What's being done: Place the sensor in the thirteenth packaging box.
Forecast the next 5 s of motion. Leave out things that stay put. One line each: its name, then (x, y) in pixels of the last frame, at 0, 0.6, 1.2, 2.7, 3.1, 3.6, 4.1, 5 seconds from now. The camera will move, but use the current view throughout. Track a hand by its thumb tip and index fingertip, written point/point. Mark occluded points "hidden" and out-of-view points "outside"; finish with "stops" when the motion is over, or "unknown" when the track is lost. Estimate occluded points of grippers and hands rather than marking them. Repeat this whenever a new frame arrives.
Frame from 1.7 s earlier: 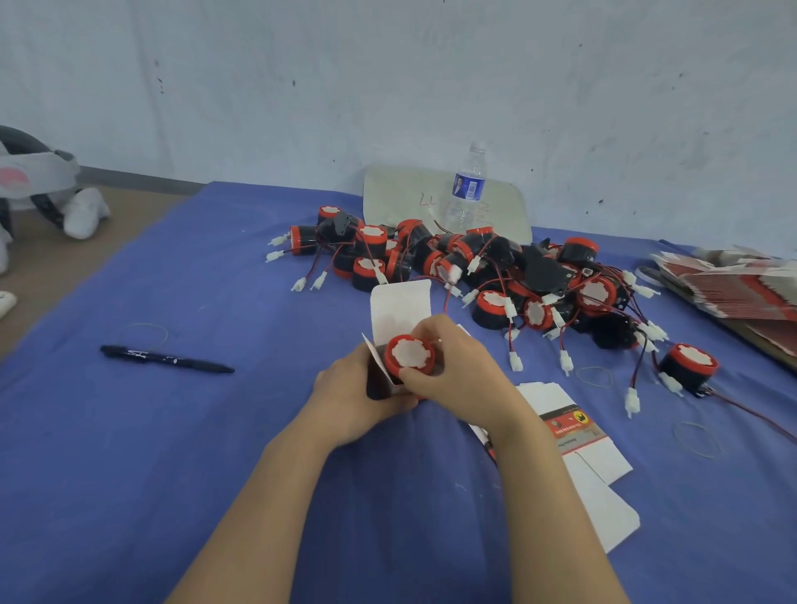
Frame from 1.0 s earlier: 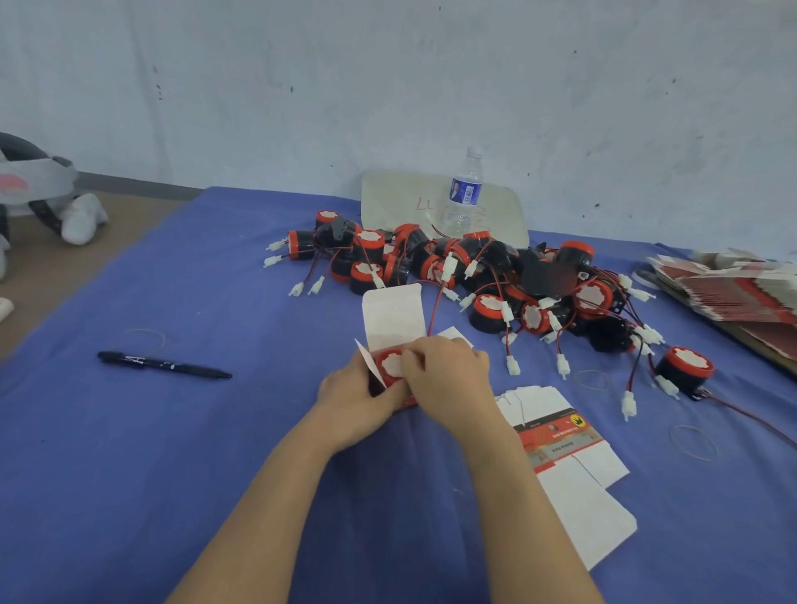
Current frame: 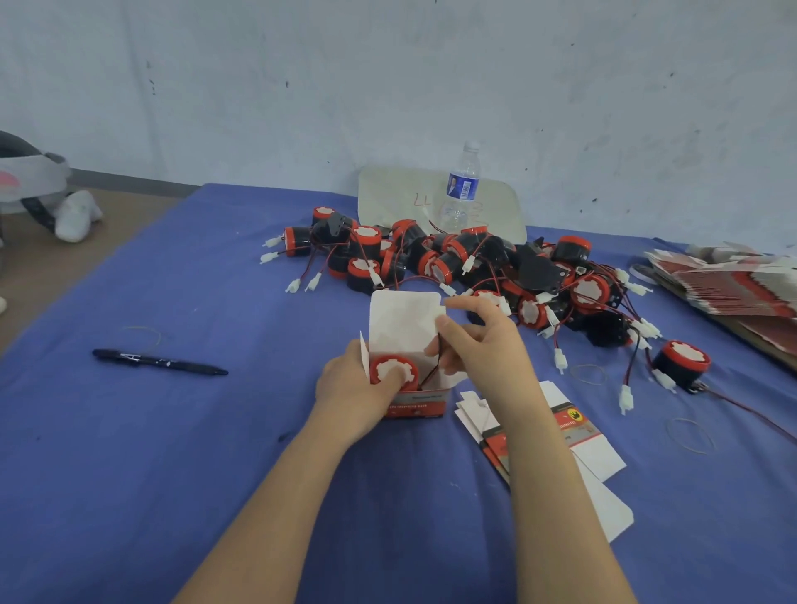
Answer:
left hand: (403, 361)/(386, 351) (400, 359)/(378, 355) (404, 363)/(381, 352) (379, 366)/(383, 358) (404, 376)/(409, 345) (394, 375)/(407, 350) (392, 377)/(417, 351) (392, 364)/(392, 328)
right hand: (441, 317)/(441, 303) (425, 340)/(424, 339) (419, 355)/(451, 334) (406, 374)/(403, 348) (415, 357)/(408, 344) (416, 355)/(403, 341) (427, 362)/(408, 345) (428, 366)/(419, 343)

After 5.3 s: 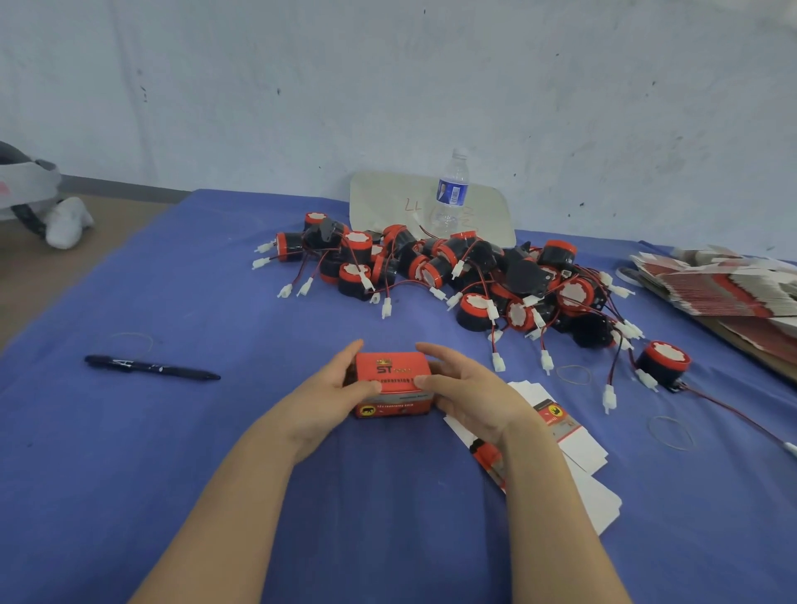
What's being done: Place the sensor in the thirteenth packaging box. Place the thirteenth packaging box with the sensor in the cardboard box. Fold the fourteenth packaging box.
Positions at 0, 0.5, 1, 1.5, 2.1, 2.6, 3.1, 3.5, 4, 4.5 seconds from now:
red and white packaging box: (392, 382) (396, 370) outside hidden hidden hidden hidden hidden hidden hidden
red and white packaging box: (560, 430) (560, 430) (560, 430) (560, 430) (524, 447) (504, 318) (402, 316) (404, 319) (393, 328) (413, 322)
left hand: (377, 381)/(360, 337) (381, 348)/(379, 330) outside outside (483, 396)/(456, 389) (456, 305)/(447, 298) (391, 327)/(363, 307) (387, 335)/(367, 307) (409, 338)/(338, 289) (457, 350)/(404, 295)
right hand: (412, 376)/(411, 347) (407, 355)/(403, 345) outside outside (512, 430)/(557, 410) (561, 312)/(541, 314) (427, 334)/(450, 299) (426, 331)/(455, 300) (421, 326)/(421, 332) (452, 296)/(425, 288)

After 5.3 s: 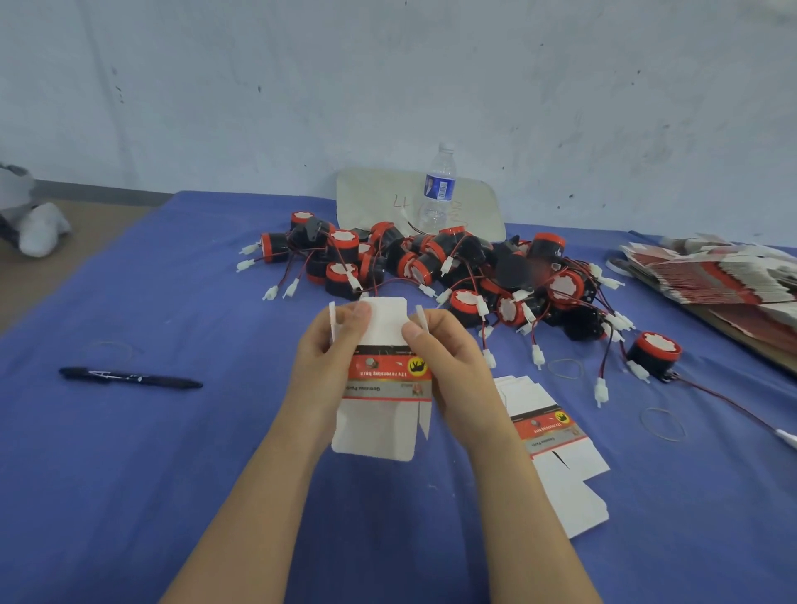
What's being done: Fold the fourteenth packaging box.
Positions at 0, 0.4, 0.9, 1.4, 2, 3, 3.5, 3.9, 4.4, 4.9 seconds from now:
red and white packaging box: (385, 371) (398, 361) (415, 375) (383, 376) (363, 344) (404, 344) (384, 344) (384, 349) (378, 330) (405, 325)
left hand: (367, 307)/(373, 308) (379, 304)/(348, 346) (404, 333)/(387, 346) (365, 355)/(377, 299) (343, 346)/(349, 302) (418, 362)/(408, 366) (382, 344)/(340, 284) (367, 349)/(363, 313) (407, 352)/(366, 295) (380, 316)/(373, 305)
right hand: (402, 329)/(398, 333) (414, 320)/(376, 335) (410, 329)/(395, 348) (402, 372)/(391, 351) (396, 350)/(392, 301) (412, 355)/(412, 323) (393, 338)/(396, 312) (391, 355)/(402, 314) (420, 316)/(400, 293) (381, 354)/(372, 362)

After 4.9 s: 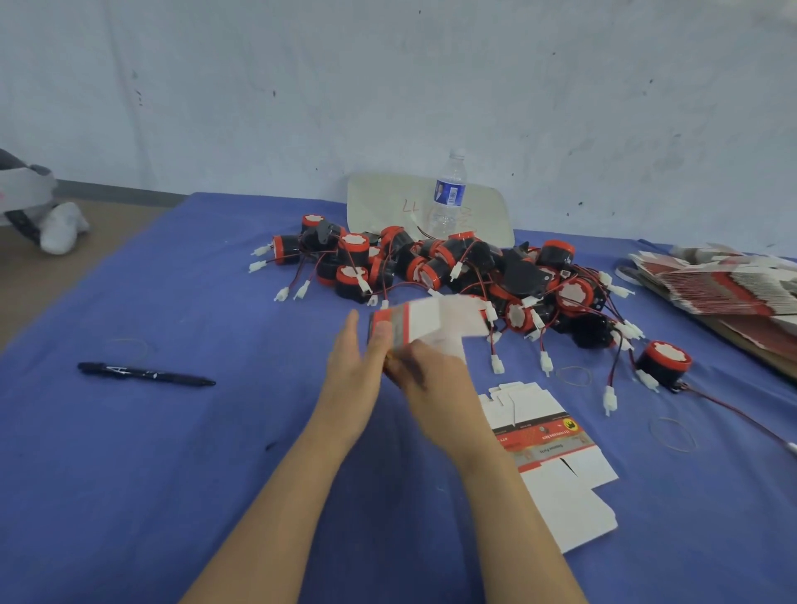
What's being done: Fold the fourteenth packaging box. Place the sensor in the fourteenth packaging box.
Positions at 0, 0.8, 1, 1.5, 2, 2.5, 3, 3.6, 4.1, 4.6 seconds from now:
red and white packaging box: (417, 329) (374, 378) (377, 381) (395, 391) (382, 396) (386, 390) (379, 364) (352, 370) (367, 371) (383, 359)
red and black wired sensor: hidden hidden hidden hidden hidden hidden hidden (523, 340) (480, 313) (433, 283)
red and black wired sensor: (474, 313) (474, 313) (474, 313) (474, 313) (474, 313) (474, 313) (474, 313) (469, 343) stops
left hand: (392, 320)/(384, 308) (319, 360)/(333, 341) (335, 340)/(349, 326) (369, 333)/(377, 328) (348, 332)/(356, 341) (338, 318)/(344, 309) (335, 356)/(347, 338) (310, 345)/(260, 311) (316, 335)/(303, 332) (341, 342)/(353, 330)
right hand: (391, 356)/(382, 364) (401, 370)/(408, 342) (392, 345)/(415, 315) (417, 340)/(418, 342) (393, 356)/(422, 318) (409, 354)/(421, 339) (479, 365)/(481, 357) (506, 387)/(511, 400) (496, 354)/(544, 335) (412, 310)/(423, 250)

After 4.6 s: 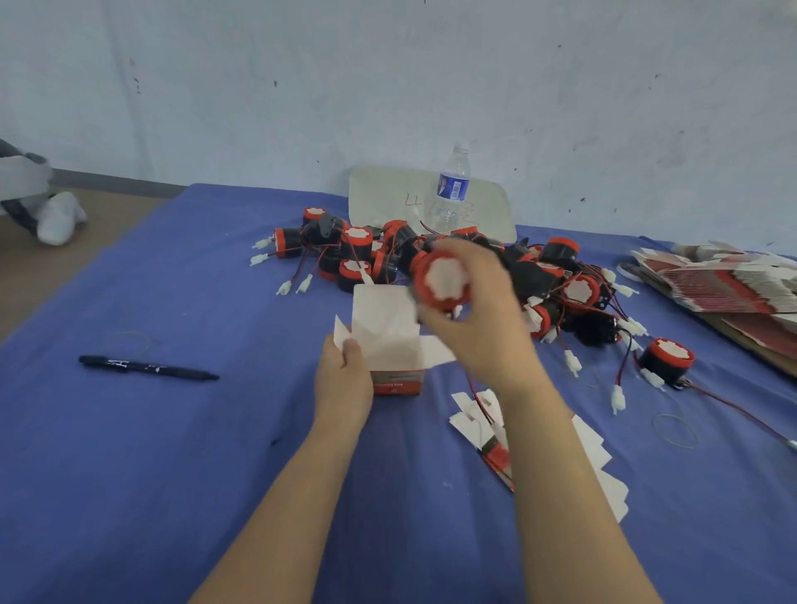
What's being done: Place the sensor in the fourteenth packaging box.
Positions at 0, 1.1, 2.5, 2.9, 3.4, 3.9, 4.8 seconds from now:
red and white packaging box: (389, 355) (374, 364) (387, 365) stops
red and black wired sensor: (441, 279) (375, 343) (370, 358) stops
left hand: (346, 338)/(357, 326) (338, 331)/(358, 333) (371, 348)/(357, 337) stops
right hand: (419, 306)/(432, 245) (353, 352)/(376, 311) (476, 351)/(463, 338) (430, 311)/(427, 321) (412, 327)/(411, 328) (437, 338)/(413, 330) (407, 312)/(399, 337)

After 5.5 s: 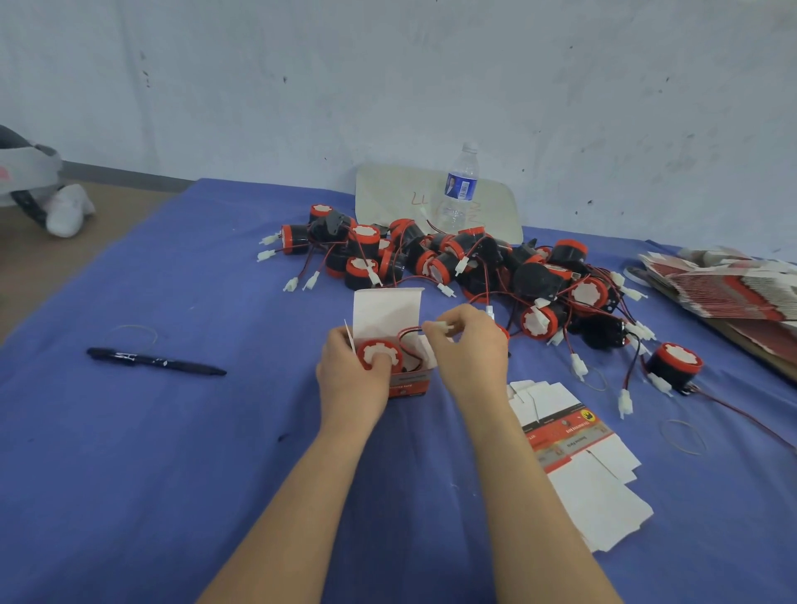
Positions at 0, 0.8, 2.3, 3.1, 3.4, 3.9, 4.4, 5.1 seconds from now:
red and black wired sensor: (380, 356) (376, 356) (399, 356) (399, 356) (399, 356) hidden hidden hidden
left hand: (378, 350)/(363, 335) (396, 340)/(364, 336) (383, 342)/(394, 334) (382, 349)/(350, 317) (381, 352)/(370, 316) (375, 354)/(387, 345) (393, 356)/(399, 340) (389, 345)/(402, 325)
right hand: (435, 322)/(437, 327) (407, 349)/(412, 365) (416, 346)/(427, 345) (425, 340)/(428, 343) (422, 340)/(422, 344) (403, 373)/(397, 337) (410, 366)/(403, 332) (417, 355)/(419, 319)

